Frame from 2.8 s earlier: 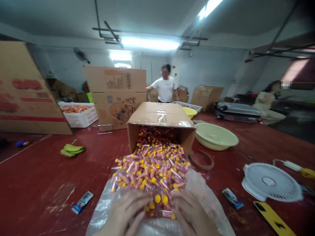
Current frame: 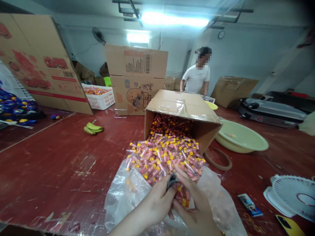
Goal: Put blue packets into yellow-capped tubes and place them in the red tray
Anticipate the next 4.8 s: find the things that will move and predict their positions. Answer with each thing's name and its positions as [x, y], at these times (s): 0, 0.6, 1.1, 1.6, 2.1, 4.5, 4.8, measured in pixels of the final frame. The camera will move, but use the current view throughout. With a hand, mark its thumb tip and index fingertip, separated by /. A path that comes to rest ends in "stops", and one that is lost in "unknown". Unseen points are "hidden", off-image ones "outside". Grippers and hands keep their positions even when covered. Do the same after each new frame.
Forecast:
stack of blue packets: [172, 182] [165, 190] [169, 190] [169, 182] [165, 199] [183, 188] [181, 188]
yellow-capped tube: hidden hidden hidden hidden hidden [209, 189] [210, 183]
left hand: [179, 184]/[180, 188] [172, 198]/[171, 203] [120, 170]/[122, 174] unknown
right hand: [177, 198]/[178, 176] [176, 197]/[172, 196] [180, 190]/[179, 189] [180, 182]/[179, 182] [169, 185]/[167, 184] [212, 175]/[204, 181] [208, 173]/[210, 183]

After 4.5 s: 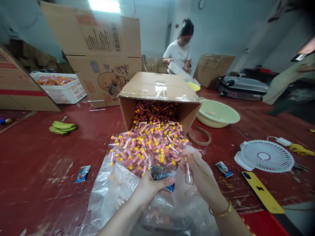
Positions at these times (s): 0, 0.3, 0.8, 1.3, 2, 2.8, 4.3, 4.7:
stack of blue packets: [162, 176] [161, 176] [161, 176] [163, 176] [168, 175] [169, 174] [212, 191] [170, 178]
yellow-capped tube: [188, 171] [189, 164] [178, 159] [169, 177] [177, 177] [279, 222] hidden hidden
left hand: [176, 179]/[173, 178] [172, 176]/[172, 179] [175, 185]/[170, 184] [171, 166]/[175, 174] [180, 175]/[179, 177] [178, 174]/[178, 170] [233, 201]/[211, 194] [183, 179]/[178, 180]
right hand: [190, 157]/[183, 164] [187, 155]/[189, 165] [178, 164]/[180, 160] [166, 190]/[169, 167] [170, 191]/[177, 166] [262, 226]/[291, 221] outside [181, 146]/[180, 146]

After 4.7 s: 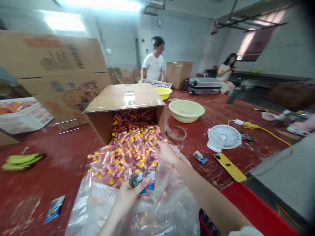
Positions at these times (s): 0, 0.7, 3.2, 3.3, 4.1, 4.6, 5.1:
stack of blue packets: [142, 180] [133, 176] hidden [157, 172] [141, 174] [141, 174] [145, 175]
yellow-capped tube: hidden hidden hidden hidden [161, 154] [157, 152] [153, 163]
left hand: [152, 177]/[151, 180] [145, 173]/[139, 178] unknown
right hand: [155, 147]/[154, 148] [146, 155]/[147, 149] outside [253, 196]/[251, 192] [163, 148]/[159, 149] [152, 157]/[157, 151] [154, 156]/[157, 156]

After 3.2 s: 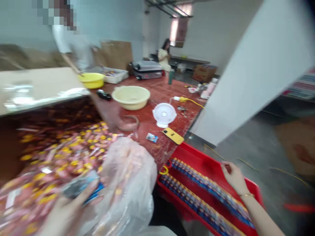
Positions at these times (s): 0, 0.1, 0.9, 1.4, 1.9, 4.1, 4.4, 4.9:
stack of blue packets: hidden [83, 190] [63, 204] [62, 204] [65, 203] hidden [20, 228] [17, 233]
yellow-capped tube: hidden hidden [96, 160] [75, 166] [77, 180] hidden hidden hidden
right hand: [220, 165]/[219, 164] [184, 154]/[183, 152] [95, 153]/[93, 155] [66, 176]/[76, 164] [73, 172]/[85, 168] [178, 160]/[176, 158] [88, 172]/[83, 174] [78, 188]/[71, 189]

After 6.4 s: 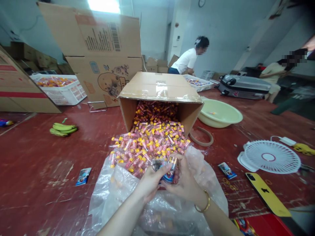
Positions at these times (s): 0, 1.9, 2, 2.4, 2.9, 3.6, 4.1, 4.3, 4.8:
stack of blue packets: [161, 168] hidden hidden [154, 175] [157, 174] [162, 179] [170, 173] stops
yellow-capped tube: hidden hidden hidden hidden [178, 152] [171, 166] [176, 172] [179, 172] [180, 173]
right hand: [163, 183]/[170, 160] outside outside [175, 168]/[172, 165] [182, 154]/[181, 146] [176, 157]/[177, 159] [168, 186]/[176, 163] [173, 182]/[180, 162] [173, 185]/[180, 165]

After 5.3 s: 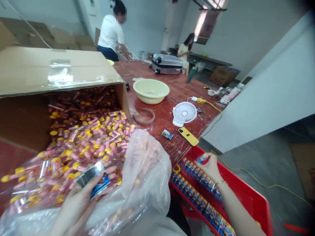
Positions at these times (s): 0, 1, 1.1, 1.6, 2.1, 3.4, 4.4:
stack of blue packets: [94, 180] [83, 185] [80, 188] [82, 187] [83, 190] [91, 178] [79, 190]
yellow-capped tube: hidden hidden hidden [91, 153] [90, 167] [195, 157] hidden
left hand: [106, 174]/[105, 166] [96, 175]/[98, 173] [92, 177]/[97, 174] [98, 178]/[97, 179] [93, 176]/[103, 175] [105, 167]/[104, 166] [89, 181]/[95, 180]
right hand: [195, 160]/[204, 155] [125, 151]/[124, 150] [111, 152]/[109, 149] [93, 154]/[94, 149] [90, 161]/[97, 159] [188, 160]/[196, 153] [108, 153]/[111, 153]

